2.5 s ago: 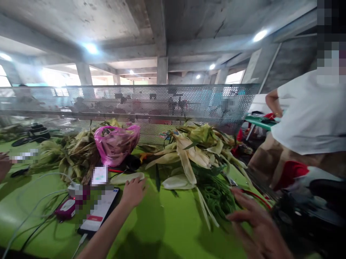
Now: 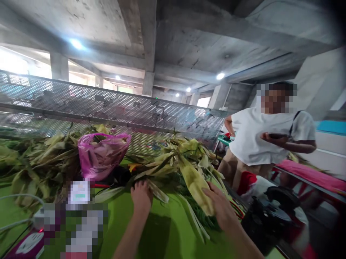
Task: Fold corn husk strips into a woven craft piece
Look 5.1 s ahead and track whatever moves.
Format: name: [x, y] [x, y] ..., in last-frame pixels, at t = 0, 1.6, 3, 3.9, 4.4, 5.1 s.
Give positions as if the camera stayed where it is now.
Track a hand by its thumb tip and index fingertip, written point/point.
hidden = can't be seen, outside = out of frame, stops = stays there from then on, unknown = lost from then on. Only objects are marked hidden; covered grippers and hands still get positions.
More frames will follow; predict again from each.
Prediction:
large yellow-green corn husk: [196, 187] [181, 213] [178, 221] [178, 213] [178, 213] [192, 227]
right hand: [202, 186]/[198, 180] [188, 192]/[191, 190] [191, 187]/[183, 185] [183, 192]/[182, 185] [182, 193]/[179, 186] [195, 194]/[203, 207]

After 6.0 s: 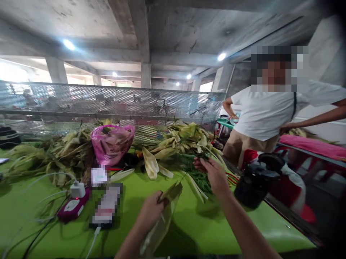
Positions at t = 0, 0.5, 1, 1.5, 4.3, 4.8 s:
large yellow-green corn husk: [162, 219] [154, 175] [159, 173] [166, 171] [164, 188] [162, 175]
left hand: [167, 200]/[164, 204] [147, 164]/[146, 163] [155, 162]/[154, 161] [174, 173]/[172, 172] unknown
right hand: [200, 157]/[198, 158] [211, 187]/[212, 191] [177, 175]/[175, 168] [172, 173]/[173, 177] unknown

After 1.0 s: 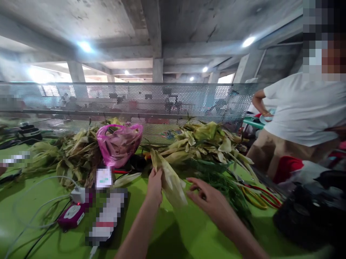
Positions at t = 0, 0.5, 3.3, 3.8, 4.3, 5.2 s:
large yellow-green corn husk: [169, 180] [177, 178] [174, 198] [172, 182] stops
left hand: [164, 169]/[162, 167] [187, 186]/[184, 184] unknown
right hand: [191, 191]/[188, 180] [185, 186]/[186, 191] unknown

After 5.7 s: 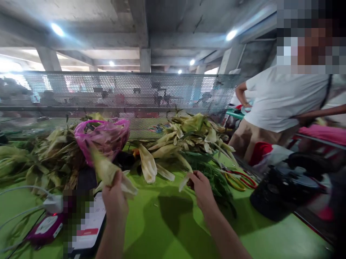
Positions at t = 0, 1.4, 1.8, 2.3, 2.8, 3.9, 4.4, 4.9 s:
large yellow-green corn husk: [110, 173] [164, 177] [135, 175] [163, 180] [170, 181] [156, 178] [166, 179] [161, 179]
narrow pale corn husk strip: [185, 181] [177, 177] [190, 172] [175, 171] [174, 166] [175, 183] [173, 186] [182, 181]
left hand: [125, 172]/[122, 173] [162, 181]/[161, 178] [138, 175]/[136, 173] [167, 185]/[164, 179] [169, 187]/[167, 184] [160, 180]/[156, 178] [166, 184]/[164, 184] [157, 177]/[155, 174]
right hand: [184, 173]/[186, 178] [173, 182]/[174, 182] [185, 173]/[184, 172] [165, 187]/[164, 184] [171, 185]/[175, 185] [167, 182]/[166, 179] [166, 186]/[164, 183] unknown

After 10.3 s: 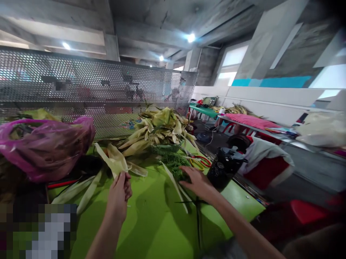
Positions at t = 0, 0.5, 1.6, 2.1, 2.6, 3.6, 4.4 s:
narrow pale corn husk strip: [112, 163] [109, 165] [107, 165] [109, 165] [143, 162] [130, 161] [137, 181]
bundle of green twine: [176, 165] [174, 149] [215, 227] stops
left hand: [127, 170]/[129, 177] [125, 170]/[126, 177] [124, 169]/[127, 178] [125, 170]/[127, 178] [151, 168]/[153, 175] [135, 159]/[133, 167] [140, 188]/[143, 193]
right hand: [184, 180]/[180, 171] [196, 133]/[190, 127] [177, 158]/[175, 158] [182, 162]/[183, 163] [165, 171]/[165, 171] [154, 172]/[150, 159] [137, 175]/[138, 182]

